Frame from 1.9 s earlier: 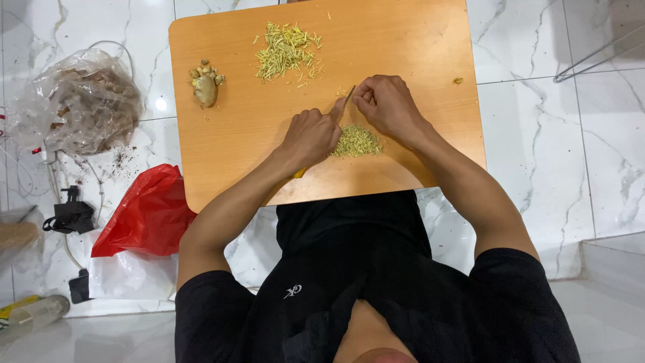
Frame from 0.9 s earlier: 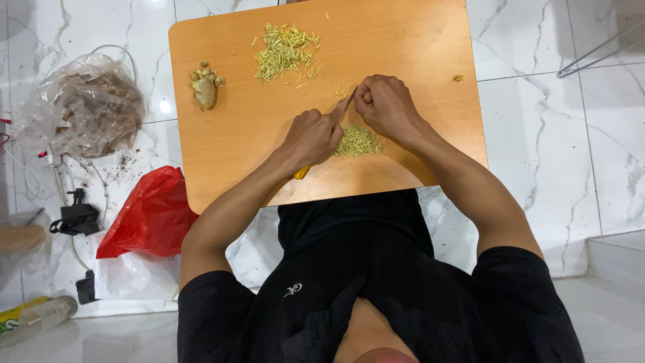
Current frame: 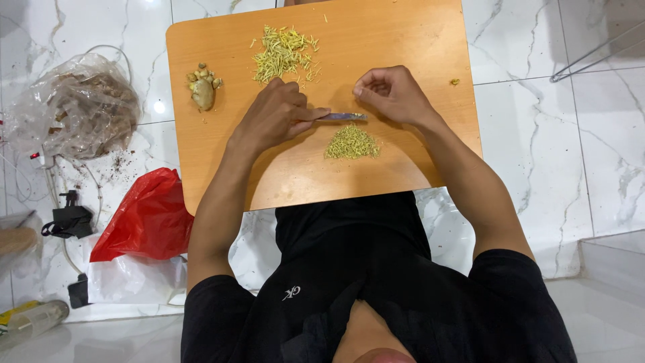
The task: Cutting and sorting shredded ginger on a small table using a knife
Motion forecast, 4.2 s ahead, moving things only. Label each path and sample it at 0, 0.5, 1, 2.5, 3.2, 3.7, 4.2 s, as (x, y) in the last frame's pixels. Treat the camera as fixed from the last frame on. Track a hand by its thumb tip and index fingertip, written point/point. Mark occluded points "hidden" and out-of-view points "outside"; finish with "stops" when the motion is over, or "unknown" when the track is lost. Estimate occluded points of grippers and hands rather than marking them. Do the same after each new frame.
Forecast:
small knife with yellow handle: (321, 117) (325, 120) (263, 42) (273, 44) (285, 55) (327, 86) (332, 93)
left hand: (319, 123)/(326, 114) (317, 116)/(328, 118) (263, 58)/(263, 45) (262, 58)/(265, 58) (277, 70)/(282, 49) (336, 90)/(338, 82) (331, 93)/(338, 89)
right hand: (356, 97)/(358, 96) (356, 125)/(357, 126) (351, 136)/(350, 131) (344, 110)/(342, 110) (351, 96)/(345, 91) stops

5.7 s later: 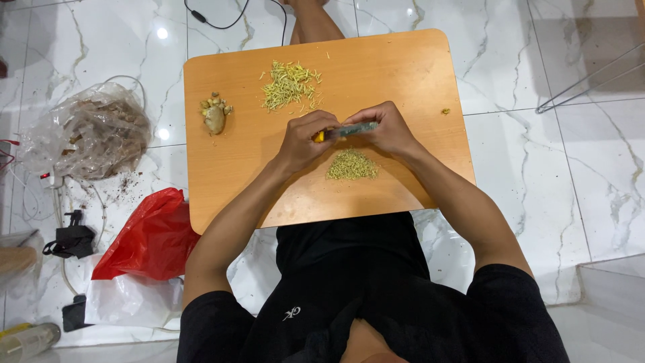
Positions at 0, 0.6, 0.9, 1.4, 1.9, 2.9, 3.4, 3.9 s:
left hand: (338, 136)/(342, 128) (325, 143)/(332, 98) (329, 151)/(340, 115) stops
right hand: (347, 134)/(345, 125) (354, 125)/(351, 120) stops

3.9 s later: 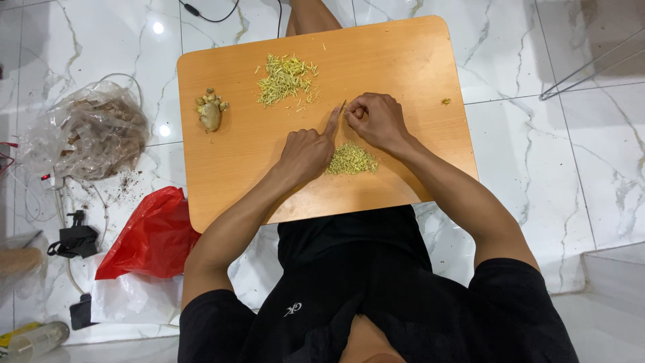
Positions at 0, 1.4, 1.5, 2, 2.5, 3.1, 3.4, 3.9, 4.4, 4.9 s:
small knife with yellow handle: (331, 128) (332, 130) (332, 130) (332, 130) (331, 129) (329, 132) (330, 136) (318, 139) (303, 100) (299, 92)
left hand: (326, 146)/(334, 111) (326, 147)/(336, 115) (326, 147)/(337, 116) (326, 147)/(337, 116) (327, 145)/(336, 114) (328, 146)/(337, 117) (326, 148)/(341, 124) (315, 149)/(325, 147) (310, 111)/(305, 114) (293, 101)/(294, 94)
right hand: (351, 117)/(350, 116) (355, 119)/(353, 113) (354, 119)/(352, 113) (355, 119)/(352, 116) (353, 117)/(353, 113) (353, 118)/(354, 115) (359, 108)/(354, 103) (337, 137)/(335, 135) (340, 137)/(344, 143) (338, 133)/(338, 131)

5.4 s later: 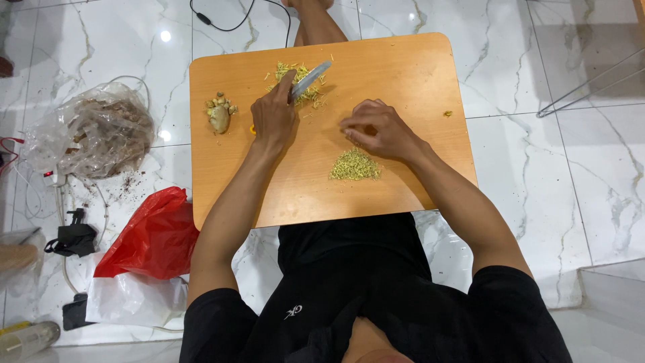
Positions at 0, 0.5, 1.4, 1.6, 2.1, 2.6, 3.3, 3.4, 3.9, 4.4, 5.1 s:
small knife with yellow handle: (296, 90) (295, 90) (336, 132) (335, 132) (336, 128) (329, 117) (328, 127) (332, 131) (333, 136) stops
small bunch of ginger strips: hidden hidden (351, 119) (351, 122) (350, 133) (351, 116) (348, 124) stops
left hand: (288, 98)/(294, 72) (290, 99)/(294, 85) (338, 128)/(348, 123) (342, 130)/(347, 124) (341, 129)/(346, 122) (327, 119)/(335, 106) (328, 135)/(335, 106) (331, 143)/(343, 112) (334, 147)/(347, 122) stops
right hand: (348, 133)/(342, 127) (351, 124)/(344, 122) (350, 123)/(344, 108) (347, 133)/(341, 119) (353, 128)/(347, 123) (355, 119)/(354, 115) (353, 127)/(354, 123) stops

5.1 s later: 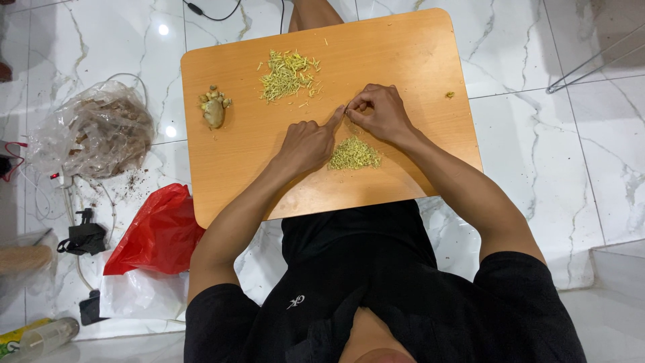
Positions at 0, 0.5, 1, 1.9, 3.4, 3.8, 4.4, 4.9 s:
small knife with yellow handle: (331, 126) (331, 125) (331, 126) (331, 127) (325, 115) (320, 139) (262, 76) (271, 81)
small bunch of ginger strips: (349, 113) (348, 112) (350, 113) (350, 113) (350, 110) (351, 138) hidden hidden
left hand: (330, 138)/(341, 111) (330, 137)/(342, 109) (330, 138)/(342, 112) (329, 139)/(342, 110) (323, 130)/(330, 106) (318, 142)/(337, 139) (271, 83)/(267, 57) (277, 85)/(279, 69)
right hand: (352, 115)/(352, 110) (352, 114)/(351, 111) (355, 116)/(354, 112) (355, 114)/(355, 113) (360, 96)/(361, 104) (363, 90)/(357, 71) (354, 109)/(349, 76) (353, 109)/(346, 98)

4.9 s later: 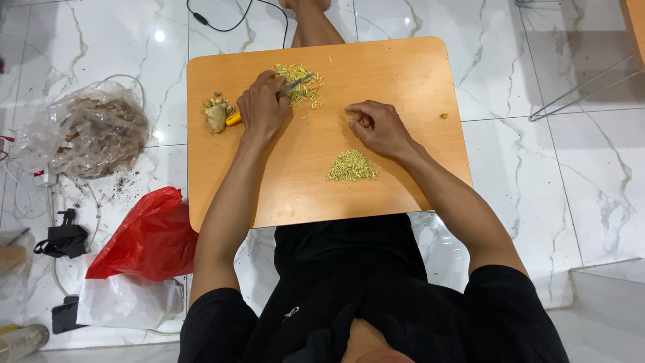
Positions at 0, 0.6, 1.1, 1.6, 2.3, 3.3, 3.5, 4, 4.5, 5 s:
small knife with yellow handle: (276, 93) (272, 89) (294, 103) (324, 146) (329, 150) (312, 105) (319, 108) (324, 134) (326, 126) (327, 127)
left hand: (281, 97)/(285, 83) (274, 84)/(275, 65) (301, 100)/(306, 96) (341, 132)/(351, 123) (350, 140)/(353, 130) (316, 116)/(314, 86) (315, 116)/(321, 82) (321, 145)/(340, 108) (321, 138)/(340, 103) (323, 141)/(332, 111)
right hand: (355, 124)/(349, 114) (352, 126)/(347, 118) (349, 124)/(343, 117) (351, 124)/(343, 124) (351, 130)/(347, 140) (352, 120)/(356, 116) (351, 124)/(355, 121) stops

